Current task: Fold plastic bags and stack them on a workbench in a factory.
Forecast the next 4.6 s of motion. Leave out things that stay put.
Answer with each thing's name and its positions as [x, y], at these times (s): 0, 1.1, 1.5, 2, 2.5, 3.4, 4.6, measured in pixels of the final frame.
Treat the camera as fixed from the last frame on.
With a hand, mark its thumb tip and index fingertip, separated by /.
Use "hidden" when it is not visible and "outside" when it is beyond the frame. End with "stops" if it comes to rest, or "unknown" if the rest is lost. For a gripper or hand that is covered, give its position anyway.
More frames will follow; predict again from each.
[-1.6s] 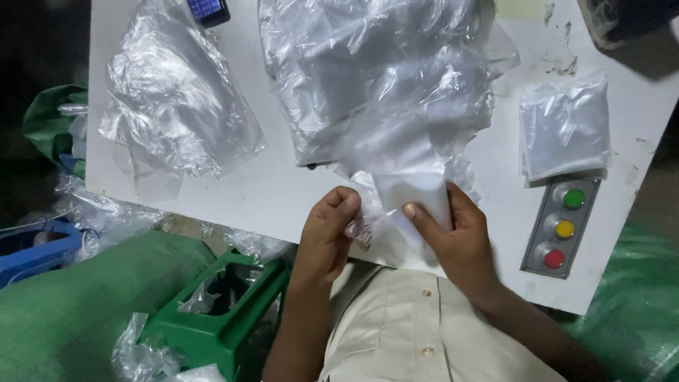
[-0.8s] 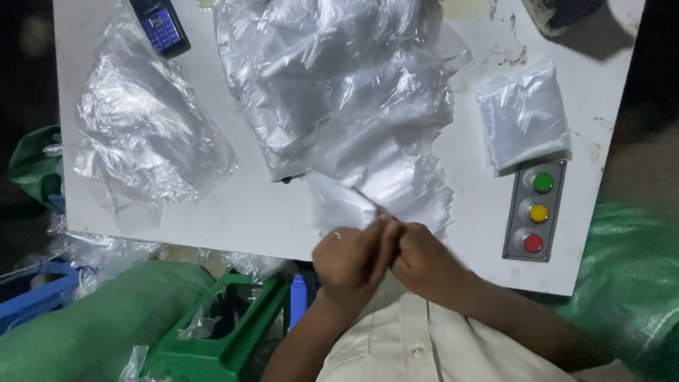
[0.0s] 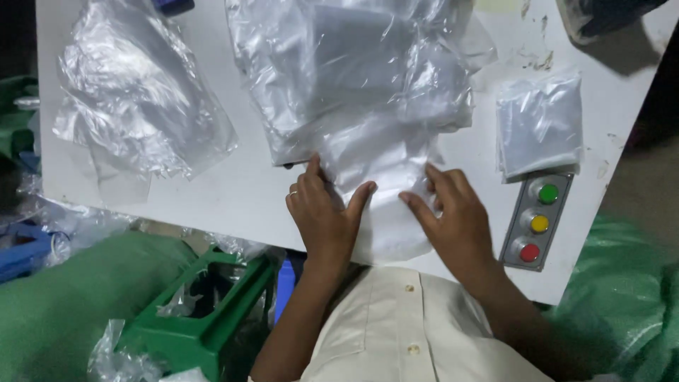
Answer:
clear plastic bag: [384, 191] [423, 226] [430, 212] [408, 202] [451, 180] [402, 179] [428, 177]
left hand: [370, 183]/[316, 158] [381, 218]/[373, 201] [409, 231]/[403, 197] [382, 213]/[384, 180] [185, 148]/[196, 150] [427, 188]/[418, 187] [412, 188]/[414, 163]
right hand: [406, 194]/[426, 163] [436, 247]/[432, 231] [461, 216]/[454, 197] [409, 223]/[398, 207] [434, 199]/[440, 171] [417, 224]/[414, 191] [419, 232]/[428, 205]

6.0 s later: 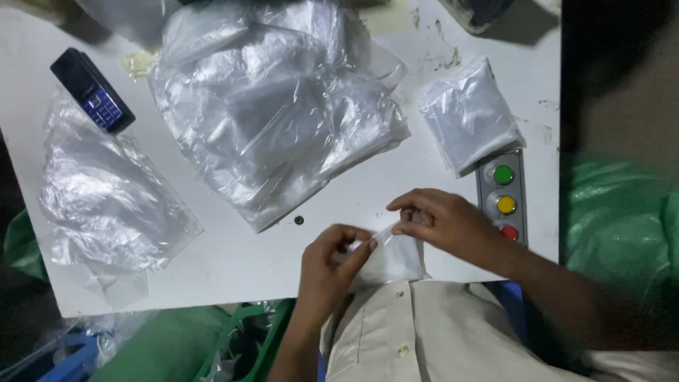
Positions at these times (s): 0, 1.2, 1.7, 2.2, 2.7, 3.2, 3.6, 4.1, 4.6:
clear plastic bag: [390, 255] [378, 197] [474, 105] hidden hidden hidden hidden hidden hidden
stack of folded plastic bags: [470, 115] [470, 115] [466, 121] [678, 144] hidden hidden hidden hidden hidden
clear plastic bag: hidden hidden hidden hidden [323, 166] [366, 219] [393, 232] [389, 246] [372, 249]
left hand: [376, 242]/[367, 240] [396, 219]/[394, 225] [381, 226]/[381, 217] [333, 192]/[332, 185] [309, 165]/[294, 163] [365, 224]/[340, 206] [386, 232]/[377, 223] [376, 239]/[368, 238] [352, 252]/[347, 256]
right hand: [398, 217]/[393, 203] [403, 209]/[414, 230] [460, 124]/[496, 94] [633, 141]/[651, 160] unknown

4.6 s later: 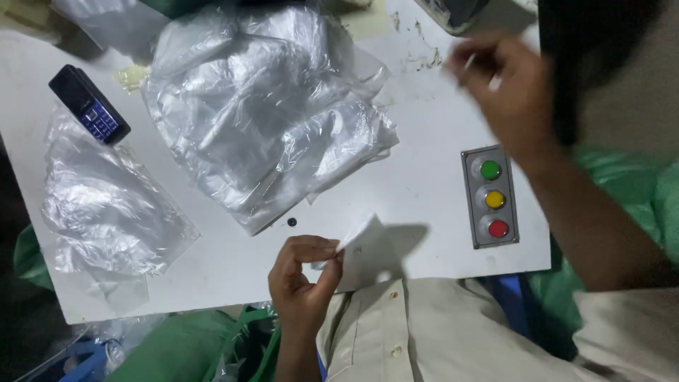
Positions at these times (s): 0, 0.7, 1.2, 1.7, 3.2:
clear plastic bag: [359, 249] [360, 211] [420, 224] hidden hidden
clear plastic bag: [342, 143] [342, 143] [342, 143] [348, 145] [379, 244]
left hand: [340, 253]/[335, 256] [380, 239]/[377, 241] [405, 216]/[394, 210] [349, 175]/[349, 174] [367, 233]/[361, 220]
right hand: [437, 99]/[441, 83] [480, 83]/[489, 100] [433, 225]/[443, 204] [659, 273]/[675, 246] [388, 239]/[383, 208]

